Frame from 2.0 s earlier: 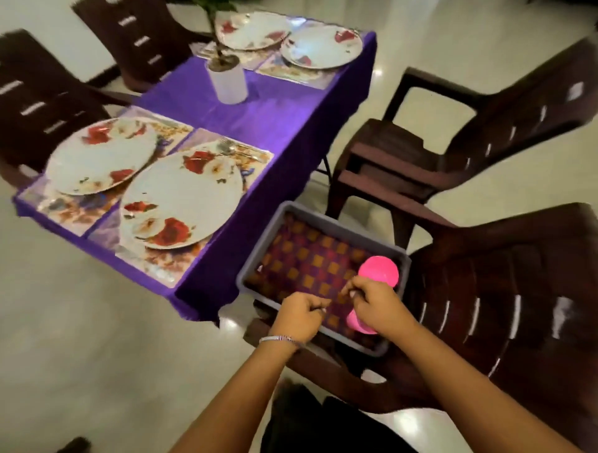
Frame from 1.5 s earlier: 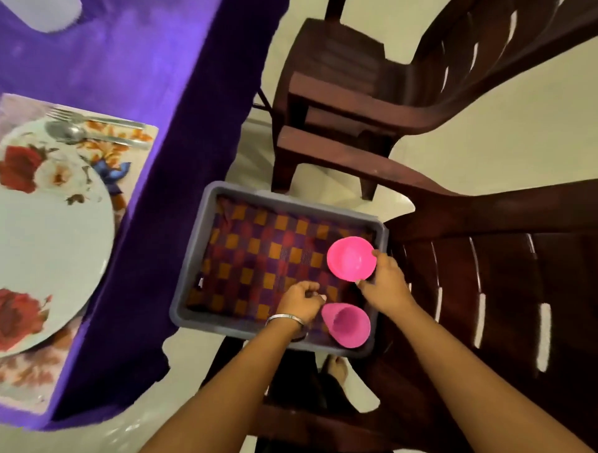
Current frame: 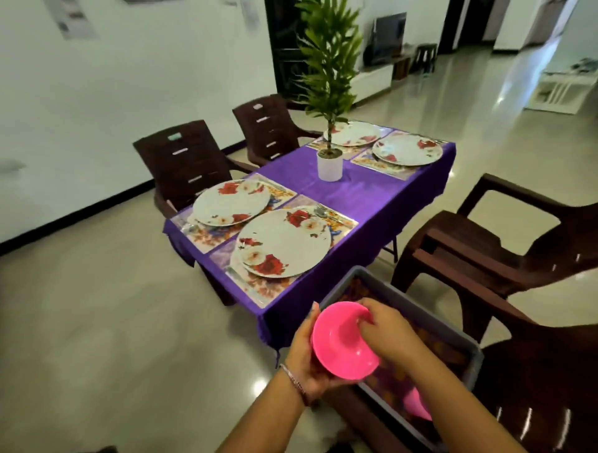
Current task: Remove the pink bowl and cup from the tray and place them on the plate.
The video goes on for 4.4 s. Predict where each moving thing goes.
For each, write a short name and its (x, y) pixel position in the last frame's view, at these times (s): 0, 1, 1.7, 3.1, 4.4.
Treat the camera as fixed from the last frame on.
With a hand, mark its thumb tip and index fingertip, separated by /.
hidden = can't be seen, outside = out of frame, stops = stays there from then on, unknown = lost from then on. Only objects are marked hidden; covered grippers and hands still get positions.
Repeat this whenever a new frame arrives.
pink plastic bowl: (344, 340) (216, 256) (287, 201) (289, 213) (289, 213)
pink plastic bowl: hidden hidden (229, 228) (211, 208) (215, 209)
left hand: (323, 306)/(351, 326) (187, 235)/(215, 256) (214, 208)/(236, 229) (196, 192)/(216, 204) (164, 192)/(183, 204)
right hand: (362, 320)/(349, 309) (223, 234)/(220, 231) (298, 206)/(301, 201) (224, 194)/(223, 194) (227, 198)/(235, 196)

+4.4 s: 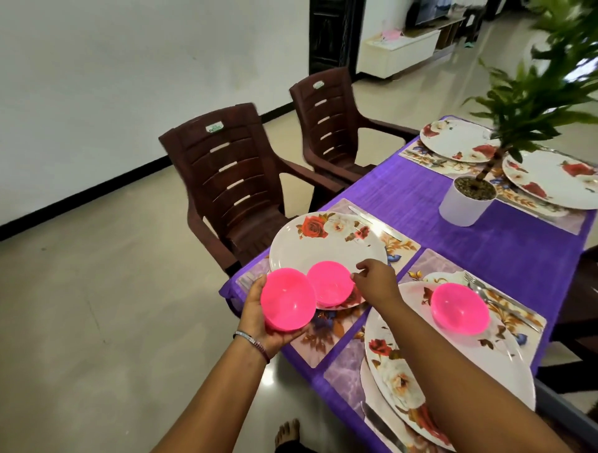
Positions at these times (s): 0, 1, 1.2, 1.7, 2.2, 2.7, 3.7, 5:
pink plastic bowl: (330, 284) hidden hidden hidden hidden hidden hidden (379, 247)
pink plastic bowl: (288, 299) hidden hidden hidden hidden hidden outside outside

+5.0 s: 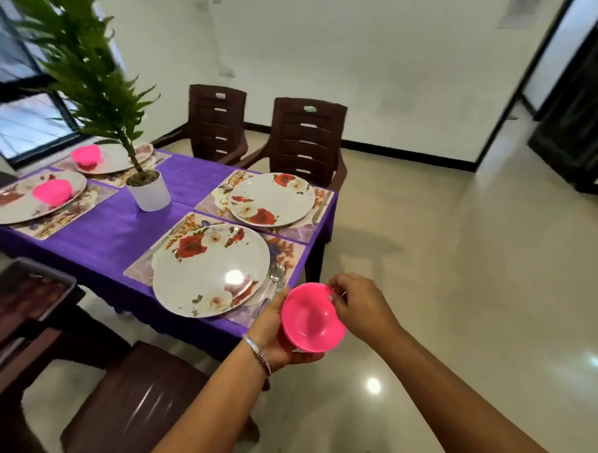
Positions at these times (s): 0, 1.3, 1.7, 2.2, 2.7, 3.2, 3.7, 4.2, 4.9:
pink plastic bowl: (313, 318) (240, 176) (243, 194) (244, 194) (244, 195) (240, 202) stops
pink plastic bowl: hidden (230, 242) (232, 248) (239, 243) (244, 249) stops
left hand: (297, 286)/(316, 305) (204, 244)/(223, 250) (217, 250)/(220, 262) (229, 253)/(224, 253) (235, 259)/(231, 261) (221, 224)/(214, 223) (297, 136)/(301, 131) (381, 63)/(384, 60) (353, 14)/(358, 13)
right hand: (333, 292)/(327, 286) (255, 174)/(252, 171) (255, 193)/(254, 188) (254, 185)/(252, 179) (255, 197)/(247, 193) (261, 187)/(250, 183) (324, 132)/(317, 124) (394, 64)/(391, 56) (365, 16)/(360, 10)

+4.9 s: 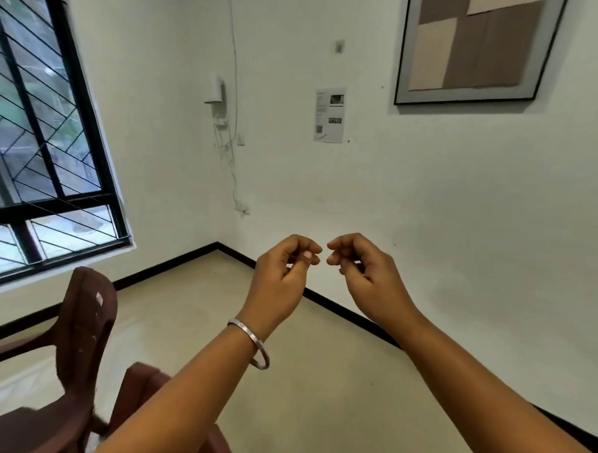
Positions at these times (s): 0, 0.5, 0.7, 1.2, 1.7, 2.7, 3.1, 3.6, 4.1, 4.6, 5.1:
left hand: (304, 253)/(319, 253) (267, 205)/(276, 201) (220, 206)/(227, 202) (140, 189)/(145, 184) (77, 188)/(77, 186) outside outside outside outside unknown
right hand: (348, 261)/(329, 247) (294, 204)/(287, 197) (245, 205)/(240, 199) (163, 185)/(155, 181) (98, 182)/(91, 176) outside outside outside outside unknown

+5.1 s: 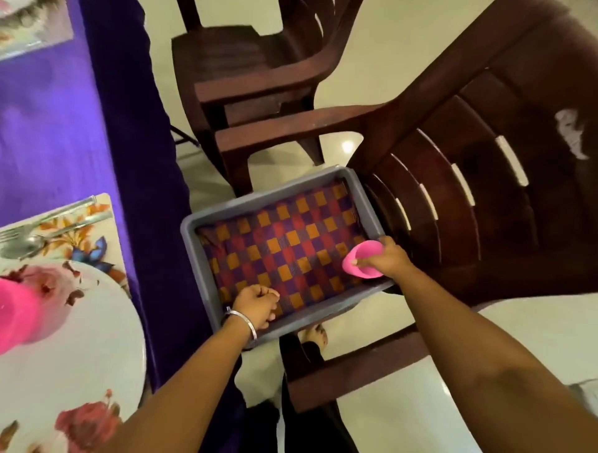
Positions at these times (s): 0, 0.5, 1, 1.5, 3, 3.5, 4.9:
translucent pink cup: (364, 259) (361, 261) (308, 372) outside outside outside outside
left hand: (271, 295)/(274, 299) (290, 316)/(294, 317) (311, 436)/(269, 341) outside outside outside outside
right hand: (354, 264)/(378, 241) (345, 261)/(371, 246) (281, 410)/(313, 334) unknown

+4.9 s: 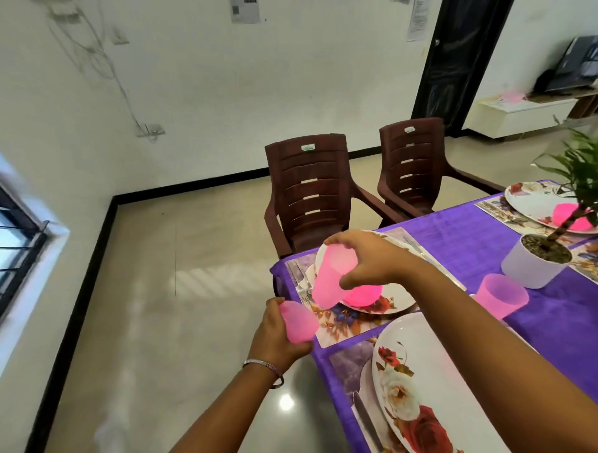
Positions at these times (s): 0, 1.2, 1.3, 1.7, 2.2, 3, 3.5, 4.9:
translucent pink cup: (334, 276) (319, 320) (319, 320) hidden hidden hidden hidden hidden
stack of pink cups: (299, 322) (268, 308) (246, 292) (30, 144) outside (165, 51) (228, 43) (420, 55)
left hand: (316, 343)/(287, 299) (291, 329)/(258, 283) (272, 308)/(238, 262) (25, 112)/(13, 104) outside (170, 43)/(159, 32) (232, 40)/(229, 27) (421, 55)/(428, 48)
right hand: (339, 283)/(326, 237) (283, 287)/(281, 257) (247, 264)/(249, 247) outside/(34, 79) outside (152, 29)/(170, 29) (224, 29)/(237, 28) (423, 44)/(436, 44)

